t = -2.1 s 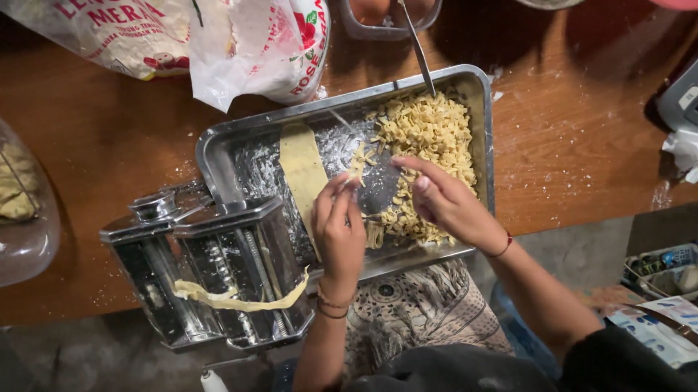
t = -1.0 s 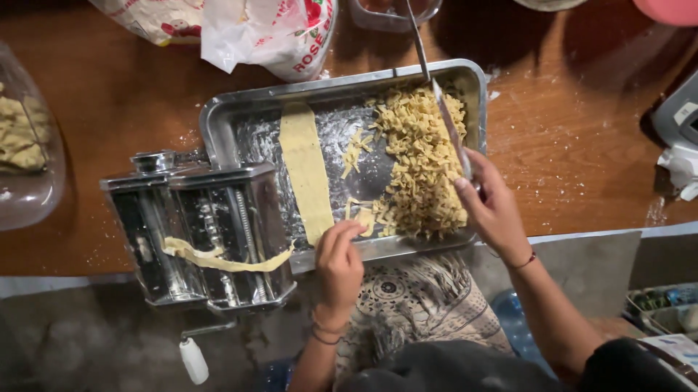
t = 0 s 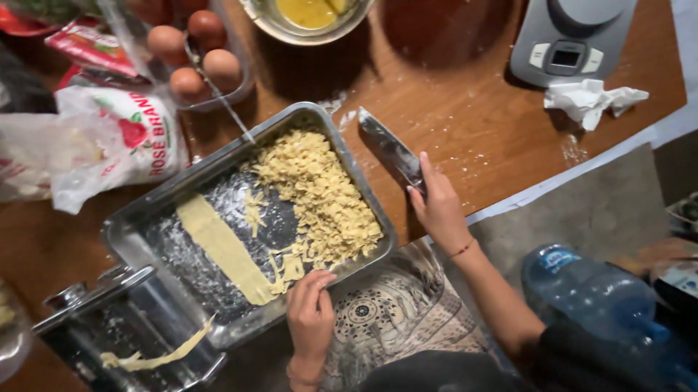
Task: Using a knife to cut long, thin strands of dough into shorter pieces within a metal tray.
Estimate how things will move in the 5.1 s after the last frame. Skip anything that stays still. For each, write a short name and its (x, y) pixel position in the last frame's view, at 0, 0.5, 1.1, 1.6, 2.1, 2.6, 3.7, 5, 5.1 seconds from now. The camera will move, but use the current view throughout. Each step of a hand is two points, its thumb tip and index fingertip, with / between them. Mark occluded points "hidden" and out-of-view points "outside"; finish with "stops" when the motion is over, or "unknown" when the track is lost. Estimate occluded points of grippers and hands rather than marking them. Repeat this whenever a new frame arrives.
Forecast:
kitchen knife with dark handle: (400, 161) (402, 157) (402, 154) (378, 189) stops
long thin dough strand: (161, 358) (161, 358) (161, 358) (161, 358) (161, 358) (160, 349) (132, 356) (158, 362) (164, 355)
left hand: (320, 286)/(335, 279) (325, 280)/(333, 269) (310, 287)/(319, 277) (288, 333)/(304, 326) outside outside outside outside outside
right hand: (413, 189)/(423, 155) (413, 183)/(424, 153) (405, 176)/(425, 144) (280, 232)/(275, 212) (144, 362)/(130, 354) (136, 353)/(120, 358) outside/(87, 379) (142, 386)/(158, 379) (166, 368)/(180, 363)

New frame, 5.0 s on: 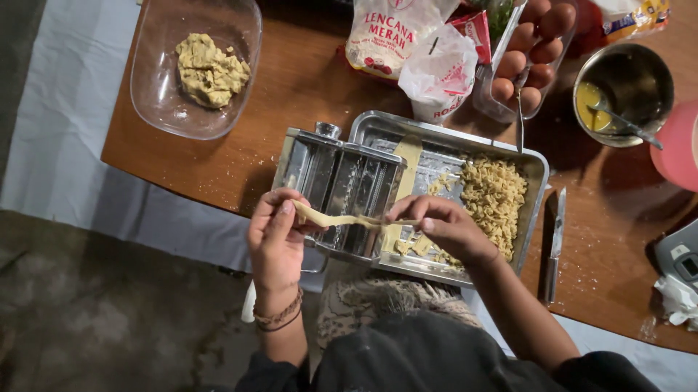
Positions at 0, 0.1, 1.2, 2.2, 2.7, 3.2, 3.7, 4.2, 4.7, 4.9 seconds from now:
long thin dough strand: (354, 220) (361, 219) (455, 220) (446, 218) (470, 228) (482, 239) (490, 239) (541, 258) (571, 273) (568, 250)
short twisted dough strand: hidden hidden hidden hidden hidden hidden hidden (368, 205) (352, 203) (352, 203)
left hand: (284, 206)/(292, 195) (286, 207)/(293, 196) (345, 221)/(355, 213) (290, 206)/(293, 198) (402, 232)/(417, 221) (433, 230)/(454, 212) (415, 215)/(427, 203) (350, 208)/(355, 192) (338, 219)/(347, 191) (403, 251)/(414, 233)
right hand: (421, 224)/(417, 229) (436, 227)/(432, 231) (592, 236)/(578, 237) (614, 257)/(597, 256) (649, 274)/(630, 271) (680, 298)/(655, 297) (695, 303)/(672, 304) outside/(685, 317) (620, 297)/(616, 294) (580, 263)/(575, 254)

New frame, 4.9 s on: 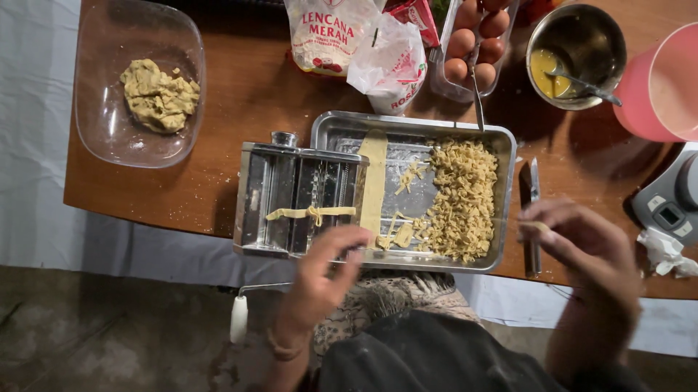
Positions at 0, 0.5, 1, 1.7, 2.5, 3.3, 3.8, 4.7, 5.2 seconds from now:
long thin dough strand: (532, 226) hidden hidden (409, 227) (420, 226) (420, 235) (412, 243) (392, 237) (404, 231)
left hand: (362, 256)/(371, 236) (396, 193)/(408, 192) (396, 217)/(387, 200) (394, 181)/(418, 174) (415, 195)/(437, 178) (427, 217)/(445, 203) (429, 222)/(438, 214) (407, 208)/(408, 200) (420, 204)/(418, 198)
right hand: (539, 241)/(533, 232) (432, 274)/(427, 267) (454, 258)/(452, 247) (397, 287)/(394, 283) (467, 199)/(446, 200) (454, 205)/(449, 193) (451, 203)/(439, 194) (509, 215)/(505, 206) (552, 220)/(546, 216)

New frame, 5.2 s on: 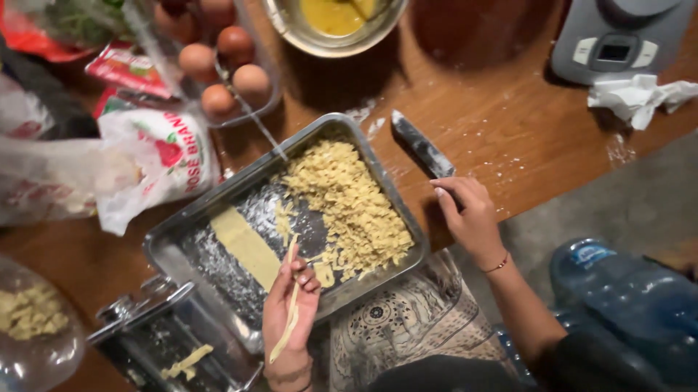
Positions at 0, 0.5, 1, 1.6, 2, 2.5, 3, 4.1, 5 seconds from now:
kitchen knife with dark handle: (432, 159) (433, 163) (434, 162) (439, 167) (316, 252) (291, 258) (284, 256) (287, 264) (323, 225)
long thin dough strand: (291, 305) (298, 296) (298, 297) (290, 298) (292, 320) (271, 330) (275, 328) (293, 309) (291, 306)
left hand: (290, 268)/(298, 246) (296, 257)/(305, 236) (298, 258)/(305, 237) (290, 261)/(301, 235) (302, 266)/(302, 253) (284, 259)/(288, 268) (282, 259)/(292, 264) (289, 264)/(296, 250) (291, 272)/(300, 252)
right hand: (440, 190)/(433, 186) (439, 186)/(457, 176) (440, 191)/(452, 167) (428, 197)/(421, 172) (326, 259)/(306, 239) (299, 269)/(290, 245) (290, 267)/(287, 252) (293, 278)/(279, 253) (325, 220)/(317, 235)

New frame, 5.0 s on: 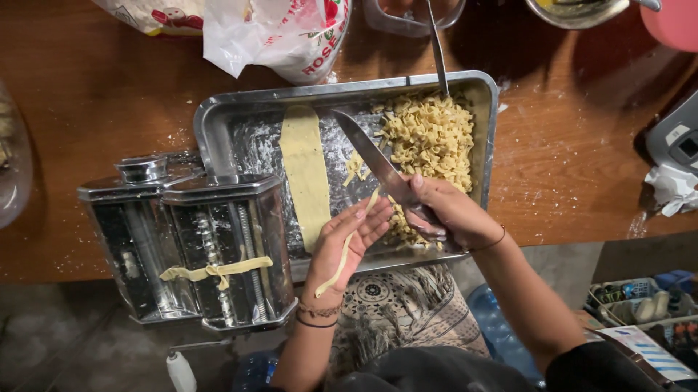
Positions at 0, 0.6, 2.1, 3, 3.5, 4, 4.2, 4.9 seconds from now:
kitchen knife with dark handle: (393, 180) (389, 183) (360, 207) (383, 182) (371, 209) (371, 200) (376, 178) (391, 182)
left hand: (363, 213)/(375, 197) (360, 209)/(375, 194) (339, 195)/(365, 185) (336, 196)/(370, 187) (315, 198)/(381, 190) (315, 199)/(386, 189) (310, 195)/(384, 187) (310, 192)/(374, 185)
right hand: (415, 175)/(389, 187) (413, 185)/(386, 184) (381, 222)/(367, 192) (397, 191)/(381, 172) (397, 222)/(380, 199) (395, 219)/(380, 197) (395, 197)/(383, 180) (413, 197)/(389, 175)

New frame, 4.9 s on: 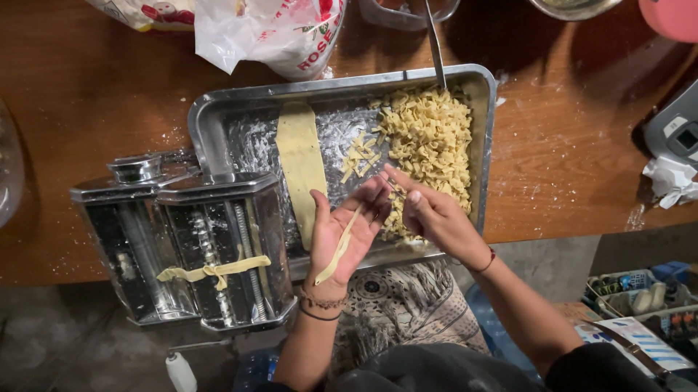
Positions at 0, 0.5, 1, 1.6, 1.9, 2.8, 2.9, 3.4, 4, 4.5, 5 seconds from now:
kitchen knife with dark handle: (390, 180) (364, 216) (372, 209) (396, 180) (402, 178) (369, 189) (374, 186) (361, 207) (391, 211) (408, 222) (429, 236)
long thin dough strand: (340, 246) (344, 250) (346, 251) (363, 213) (358, 217) (353, 222) (352, 222) (351, 233) (370, 216) (374, 210) hidden
left hand: (309, 191)/(373, 182) (307, 189)/(378, 170) (314, 187)/(380, 170) (345, 201)/(376, 187) (341, 205)/(369, 189) (323, 202)/(361, 185) (321, 203)/(359, 188) (319, 206)/(363, 185) (362, 219)/(372, 207) (359, 215)/(369, 203) (346, 210)/(351, 197)
right hand: (413, 194)/(388, 173) (386, 229)/(369, 200) (396, 226)/(376, 210) (424, 205)/(403, 182) (427, 198)/(404, 176) (392, 216)/(375, 191) (398, 210)/(383, 187) (381, 219)/(365, 194) (427, 236)/(402, 211) (451, 252)/(415, 214) (476, 271)/(439, 229)

